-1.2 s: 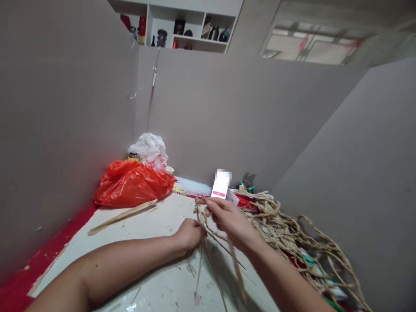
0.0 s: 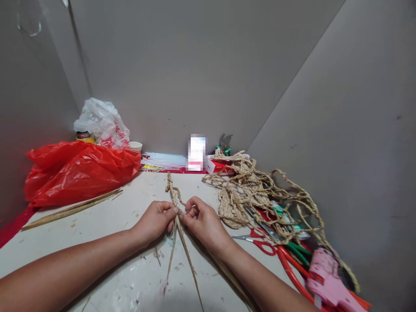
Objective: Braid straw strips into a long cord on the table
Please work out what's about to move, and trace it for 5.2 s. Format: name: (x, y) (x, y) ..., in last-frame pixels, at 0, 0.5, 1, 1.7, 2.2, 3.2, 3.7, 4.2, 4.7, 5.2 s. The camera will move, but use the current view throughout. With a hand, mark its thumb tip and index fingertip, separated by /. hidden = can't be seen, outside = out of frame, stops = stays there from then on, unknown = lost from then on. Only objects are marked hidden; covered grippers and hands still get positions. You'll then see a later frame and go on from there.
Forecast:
braided straw cord: (175, 201) (174, 202) (173, 201) (173, 200) (172, 199) (175, 197) (171, 197) (169, 199) (169, 198) (167, 196)
flat straw strip: (224, 271) (208, 266) (207, 261) (218, 234) (206, 222) (194, 214) (200, 223) (214, 244) (191, 266) (150, 242)
left hand: (180, 208)/(174, 223) (180, 212)/(173, 224) (179, 211)/(176, 225) (173, 212)/(173, 225) (172, 213)/(174, 218) (172, 212)/(173, 214) (174, 214)/(175, 218) (173, 212)/(172, 221) (173, 212)/(169, 218) (171, 209)/(170, 210)
right hand: (183, 216)/(184, 214) (181, 221)/(187, 229) (178, 219)/(177, 234) (170, 177)/(172, 176) (170, 177)/(170, 174) (170, 178)/(172, 179) (169, 177)/(170, 181) (172, 217)/(180, 226) (172, 216)/(175, 229) (170, 203)/(178, 218)

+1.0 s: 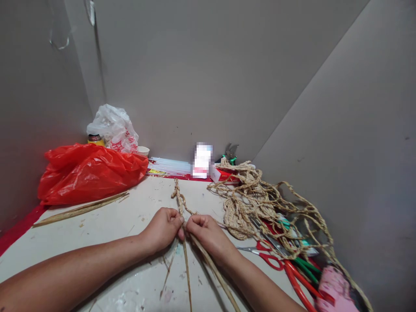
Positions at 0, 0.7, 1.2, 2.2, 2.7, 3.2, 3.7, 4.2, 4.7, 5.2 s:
braided straw cord: (181, 206) (179, 206) (178, 204) (181, 202) (177, 203) stops
flat straw strip: (214, 270) (226, 243) (213, 230) (201, 221) (207, 231) (222, 253) (198, 274) (156, 246) (149, 262) (145, 260)
left hand: (186, 217)/(183, 231) (179, 218)/(180, 231) (178, 218)/(181, 224) (179, 217)/(180, 220) (180, 220)/(182, 224) (179, 218)/(179, 226) (179, 217)/(176, 223) (178, 214)/(177, 215) (180, 216)/(177, 214) (182, 209)/(175, 212)
right hand: (185, 225)/(184, 240) (176, 183)/(178, 182) (177, 182)/(176, 180) (176, 183)/(178, 184) (176, 183)/(177, 186) (179, 222)/(187, 232) (179, 221)/(181, 235) (178, 209)/(185, 225) (174, 213)/(177, 225) (174, 217)/(179, 228)

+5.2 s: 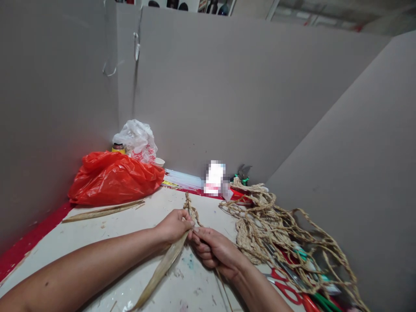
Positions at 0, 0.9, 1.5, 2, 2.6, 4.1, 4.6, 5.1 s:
flat straw strip: (162, 269) (153, 283) (164, 263) (154, 269) (157, 269) (175, 273) (156, 280) (163, 292)
left hand: (199, 223)/(192, 224) (195, 237)/(195, 239) (192, 216)/(192, 221) (197, 235)/(195, 238) (202, 234)/(195, 241) (200, 234)/(197, 240) (198, 235)/(198, 241) (196, 251)/(200, 255)
right hand: (192, 229)/(196, 241) (196, 235)/(205, 246) (195, 233)/(196, 241) (197, 234)/(201, 245) (199, 239)/(202, 252) unknown

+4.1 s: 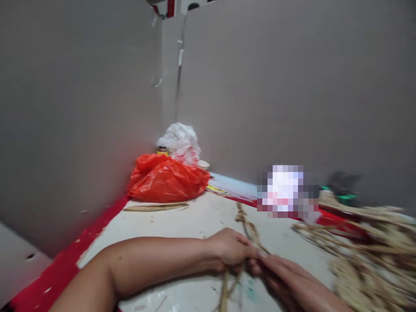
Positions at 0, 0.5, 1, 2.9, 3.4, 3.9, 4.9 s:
bunch of flat straw strips: (156, 207) (156, 207) (156, 207) (156, 207) (152, 210) (238, 255) outside
flat straw strip: (224, 290) (202, 288) (210, 305) hidden hidden hidden hidden
left hand: (259, 255)/(255, 261) (255, 255)/(256, 263) (254, 275)/(259, 282) unknown

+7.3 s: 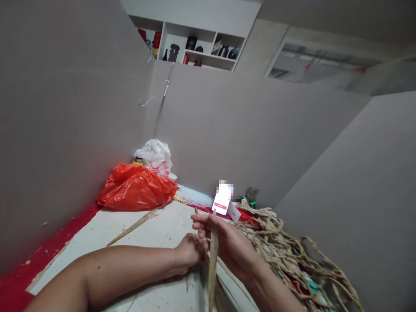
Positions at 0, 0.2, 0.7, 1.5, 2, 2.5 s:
braided straw cord: (203, 234) (201, 228) (201, 226) (203, 230) (204, 226) (204, 226)
flat straw strip: (213, 260) (216, 280) (189, 277) (196, 287) (192, 287) (186, 288)
right hand: (208, 215)/(194, 218) (220, 235)/(204, 233) (204, 248)/(202, 233) (212, 256)/(211, 261) (211, 257)/(210, 263) (208, 258)/(207, 264)

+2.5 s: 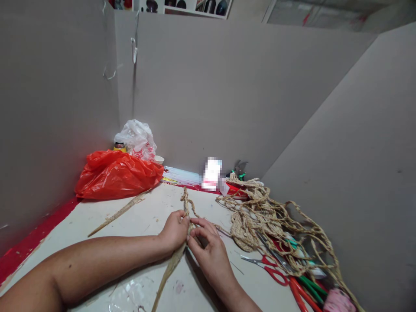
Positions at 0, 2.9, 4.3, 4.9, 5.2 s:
braided straw cord: (188, 205) (191, 225) (194, 209) stops
flat straw strip: (170, 266) (210, 254) (206, 272) (200, 267) (200, 278)
left hand: (189, 218)/(188, 223) (192, 213)/(193, 216) (201, 219)/(194, 227) (201, 221)/(195, 229) (198, 222)/(192, 229)
right hand: (191, 235)/(190, 241) (171, 189)/(171, 205) (202, 230)/(206, 233) (200, 228)/(201, 237) (193, 229)/(193, 242)

